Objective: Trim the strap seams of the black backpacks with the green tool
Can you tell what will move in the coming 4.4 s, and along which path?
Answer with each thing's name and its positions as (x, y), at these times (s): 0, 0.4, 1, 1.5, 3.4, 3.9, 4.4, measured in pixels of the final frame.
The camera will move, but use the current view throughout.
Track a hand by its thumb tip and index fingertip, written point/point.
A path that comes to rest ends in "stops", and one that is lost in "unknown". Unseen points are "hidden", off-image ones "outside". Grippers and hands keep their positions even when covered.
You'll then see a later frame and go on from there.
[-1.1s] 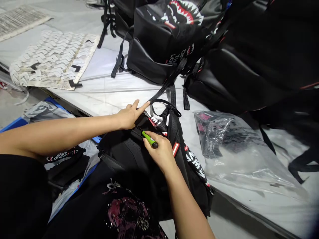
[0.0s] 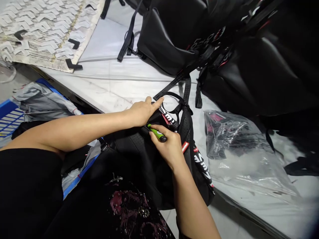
green and black trimming tool: (158, 133) (161, 135) (163, 132) (160, 127) hidden hidden hidden
black backpack with white lettering: (159, 159) (159, 158) (161, 154) (159, 149) (178, 106) (182, 108) (177, 110)
left hand: (205, 116)/(223, 96) (207, 115)/(224, 96) (205, 117)/(226, 94) (205, 114)/(224, 95) (207, 109)/(219, 92) stops

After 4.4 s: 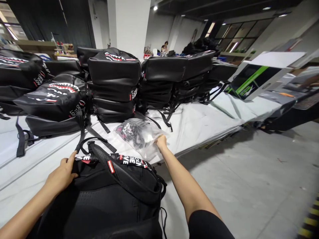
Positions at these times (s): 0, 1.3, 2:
green and black trimming tool: hidden (120, 232) outside
black backpack with white lettering: (105, 199) outside outside
small black tag: hidden (85, 237) outside
left hand: (134, 168)/(134, 151) (166, 186)/(165, 189) (156, 189)/(160, 189)

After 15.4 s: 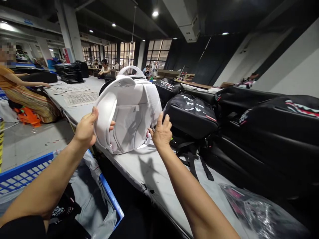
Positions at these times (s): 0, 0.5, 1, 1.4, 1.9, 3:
green and black trimming tool: (171, 139) (174, 137) (177, 134) (186, 130) (197, 125) (183, 141)
white backpack with blue shark design: (129, 114) (134, 112) (141, 116) (141, 123) (144, 125) (141, 112)
left hand: (156, 104)/(168, 113) (158, 106)/(169, 115) (158, 107)/(167, 112) (212, 101)/(219, 92) (231, 82)/(219, 91) (204, 71)/(201, 77)
right hand: (209, 126)/(220, 112) (219, 121)/(218, 116) (230, 119)/(229, 122) (230, 118)/(227, 119) (247, 112)/(246, 118) (233, 141)/(229, 140)

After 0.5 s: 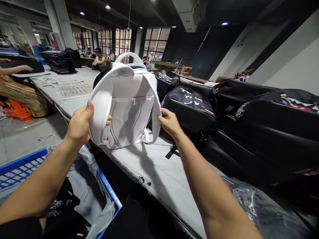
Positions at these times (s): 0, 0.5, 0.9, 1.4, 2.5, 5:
green and black trimming tool: (170, 131) (174, 129) (183, 124) (195, 119) (180, 136) (170, 214)
white backpack with blue shark design: (125, 105) (132, 109) (134, 117) (137, 120) (132, 105) hidden
left hand: (151, 97)/(164, 108) (151, 99)/(162, 105) (211, 93)/(219, 83) (233, 71)/(219, 81) (204, 57)/(200, 65) unknown
right hand: (218, 115)/(217, 109) (229, 112)/(228, 116) (230, 111)/(226, 112) (248, 105)/(246, 111) (232, 135)/(227, 134) (219, 199)/(214, 194)

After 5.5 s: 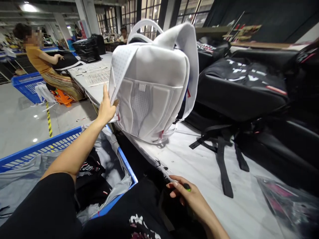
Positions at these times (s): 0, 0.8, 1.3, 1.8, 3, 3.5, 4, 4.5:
green and black trimming tool: (186, 187) hidden hidden (189, 201) hidden hidden outside hidden
white backpack with blue shark design: (152, 90) (150, 109) (150, 109) (152, 104) (193, 174) (190, 172) (187, 173) (186, 176)
left hand: (179, 99)/(165, 81) (157, 60)/(178, 70) (158, 58)/(181, 72) (153, 57)/(176, 67) outside outside outside outside

